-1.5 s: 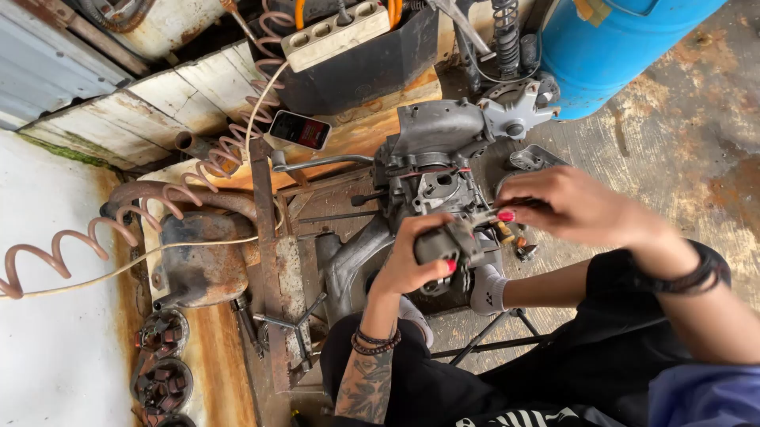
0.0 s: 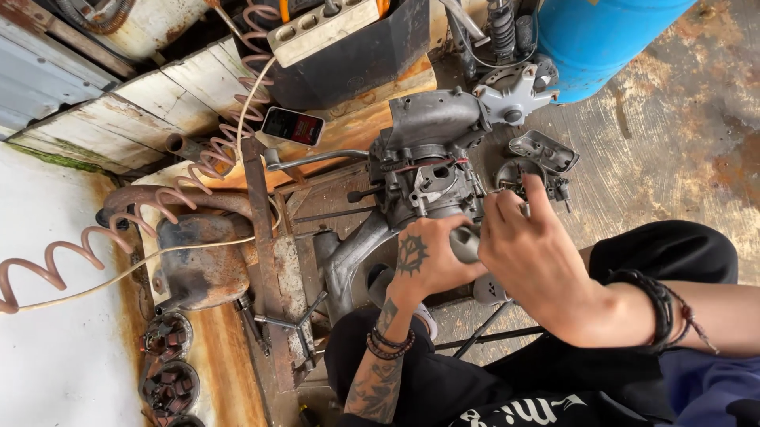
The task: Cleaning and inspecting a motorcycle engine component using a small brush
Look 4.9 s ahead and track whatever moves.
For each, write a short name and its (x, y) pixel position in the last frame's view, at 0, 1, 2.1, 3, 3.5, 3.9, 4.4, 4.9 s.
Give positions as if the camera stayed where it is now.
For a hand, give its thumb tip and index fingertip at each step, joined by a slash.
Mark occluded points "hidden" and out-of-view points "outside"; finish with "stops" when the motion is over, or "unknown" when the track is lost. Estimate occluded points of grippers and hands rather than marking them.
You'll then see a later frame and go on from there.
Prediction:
grey metal gear selector housing: (465, 242) (466, 232) (440, 218) (455, 227) (459, 254) (471, 252) (456, 255) (473, 264)
left hand: (495, 259)/(474, 241) (483, 245)/(469, 225) (453, 224)/(438, 208) (476, 238)/(462, 225) (465, 276)/(472, 240) (484, 271)/(465, 262) (465, 276)/(474, 244) (484, 282)/(480, 244)
right hand: (504, 224)/(507, 223) (527, 227)/(519, 242) (510, 217)/(503, 217) (526, 235)/(517, 245) (524, 226)/(531, 224) (532, 234)/(526, 235) (523, 203)/(516, 201) (533, 217)/(532, 223)

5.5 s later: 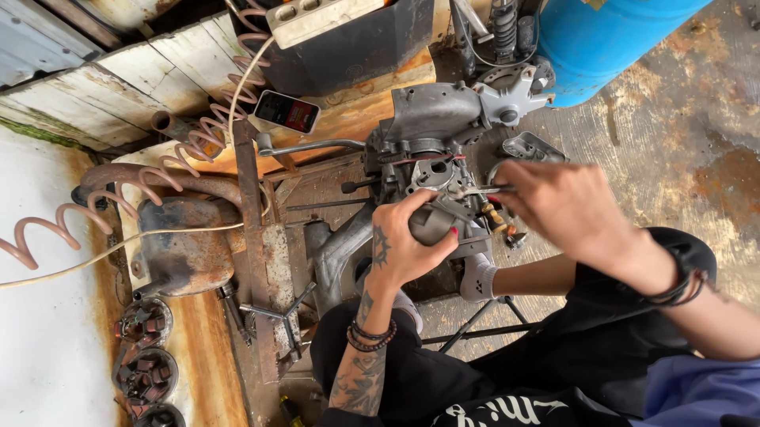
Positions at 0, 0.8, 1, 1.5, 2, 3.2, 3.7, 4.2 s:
grey metal gear selector housing: (439, 222) (459, 230) (450, 220) (459, 221) (443, 229) (417, 193) hidden hidden
small silver wrench: (484, 190) (480, 208) (479, 197) (484, 195) (529, 168) (495, 271) hidden hidden
left hand: (456, 231)/(443, 198) (472, 241)/(447, 221) (461, 228)/(445, 211) (467, 233)/(460, 211) (466, 242)/(466, 212) (391, 173)/(404, 172) unknown
right hand: (492, 190)/(505, 188) (534, 210)/(522, 227) (526, 223)/(508, 214) (504, 207)/(477, 187) (539, 189)/(525, 156) (501, 260)/(494, 255) (486, 272)/(483, 275) (497, 281)/(490, 283)

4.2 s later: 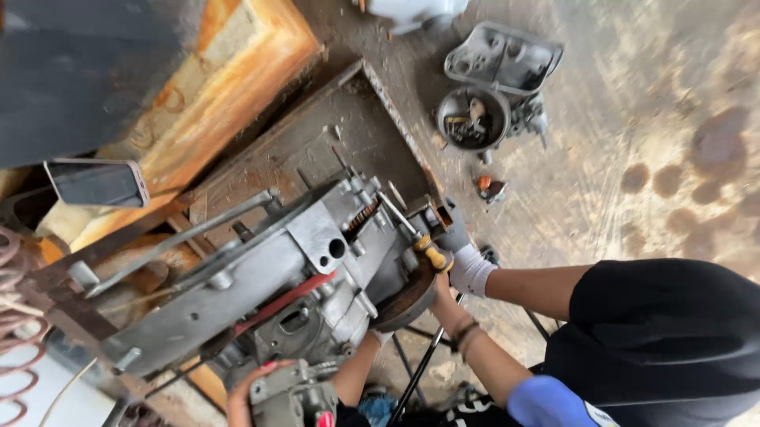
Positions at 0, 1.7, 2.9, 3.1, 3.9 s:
small silver wrench: hidden hidden (192, 355) (202, 375) (313, 406)
right hand: (462, 274)/(454, 275) (352, 126)/(356, 113) (201, 354)/(135, 350) (222, 375)/(150, 370) (302, 410)/(282, 413)

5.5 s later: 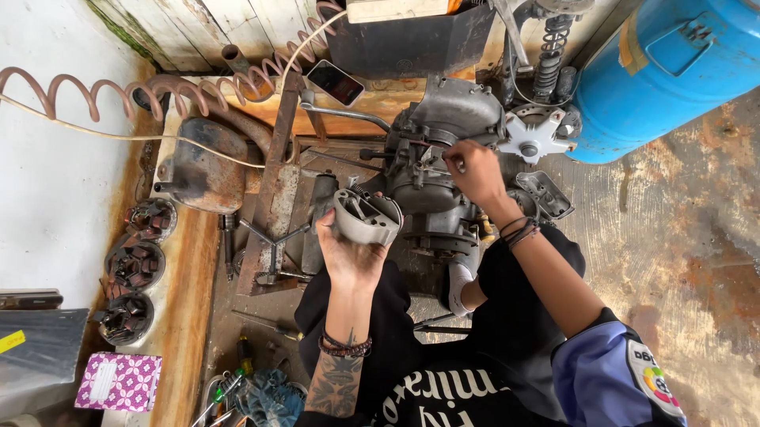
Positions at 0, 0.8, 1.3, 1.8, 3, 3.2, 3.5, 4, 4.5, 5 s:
grey metal gear selector housing: (367, 215) (360, 225) (353, 220) (358, 225) (366, 226) (364, 222) (363, 226) (328, 229) (371, 202) (414, 264)
small silver wrench: (460, 165) hidden hidden (483, 155) (438, 192) stops
left hand: (337, 207)/(360, 196) (331, 214)/(353, 203) (322, 216)/(346, 198) (329, 216)/(353, 202) (335, 215)/(362, 201) (338, 211)/(360, 198) (339, 215)/(364, 201) (315, 223)/(342, 205) (346, 191)/(372, 183) (386, 248)/(420, 234)
right hand: (448, 163)/(447, 158) (477, 192)/(477, 186) (479, 205)/(484, 208) (494, 167)/(481, 161) (489, 154)/(494, 151) (507, 173)/(510, 177) (507, 188)/(503, 187) (489, 224)/(491, 224) (502, 183)/(502, 189) (639, 162)/(654, 159)

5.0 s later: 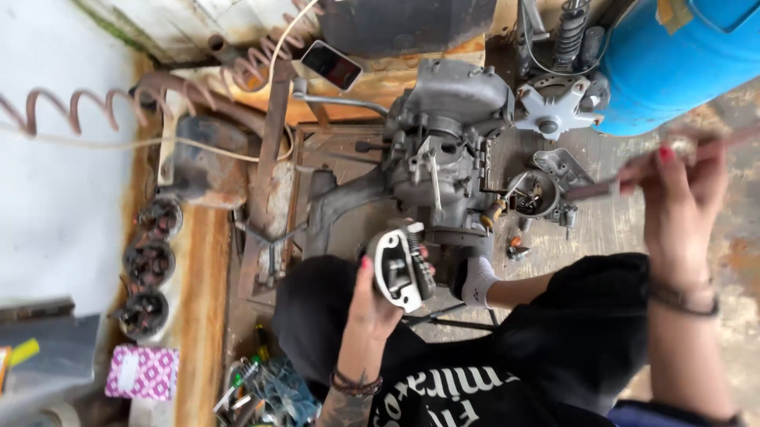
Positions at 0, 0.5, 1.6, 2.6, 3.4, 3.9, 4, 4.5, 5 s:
grey metal gear selector housing: (403, 268) (439, 359) (443, 363) (458, 347) (446, 375) (460, 351) (464, 345) (444, 389) (429, 398)
pink toothbrush: (659, 166) outside outside outside (515, 404) (500, 419) (501, 402) (510, 423) outside
left hand: (370, 254)/(410, 235) (413, 352)/(440, 308) (405, 360)/(436, 316) (420, 349)/(465, 312) (433, 410)/(457, 331) (446, 379)/(449, 313) (423, 362)/(444, 306) outside/(430, 333) outside/(415, 367)
right hand: (658, 150)/(676, 147) outside outside outside outside/(517, 415) outside/(510, 404) (522, 423)/(518, 401) outside/(523, 416) outside/(503, 426)

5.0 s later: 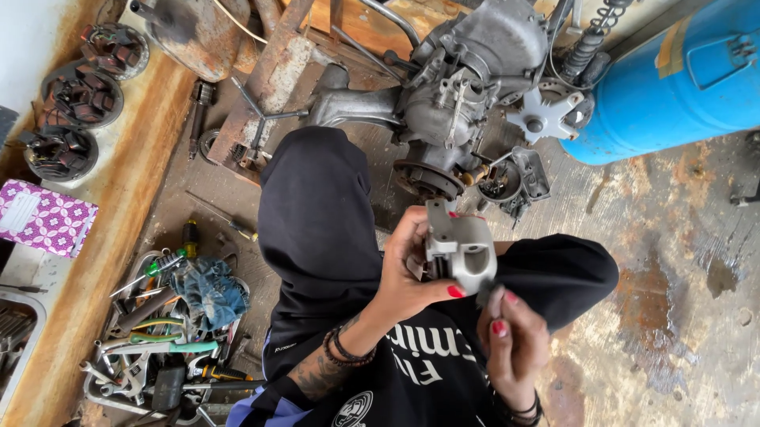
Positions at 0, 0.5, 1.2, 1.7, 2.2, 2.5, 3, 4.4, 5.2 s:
grey metal gear selector housing: (460, 249) (450, 251) (466, 259) (479, 272) (486, 281) (488, 285) (485, 287) (477, 290) (449, 268)
pink toothbrush: (494, 302) (513, 285) (550, 248) (542, 269) (542, 288) (535, 262) (541, 269) (529, 301) (558, 240)
left hand: (469, 287)/(450, 224) (475, 293)/(456, 227) (488, 300)/(477, 233) (501, 318)/(487, 252) (505, 326)/(492, 256) (508, 329)/(498, 264) (505, 327)/(499, 265) (490, 324)/(490, 267) (437, 271)/(461, 242)
right hand: (501, 321)/(507, 295) (535, 286)/(521, 272) (573, 252)/(557, 245) (549, 277)/(538, 261) (552, 276)/(536, 261) (543, 263)/(533, 244) (555, 262)/(540, 248) (535, 303)/(538, 288) (560, 244)/(558, 231)

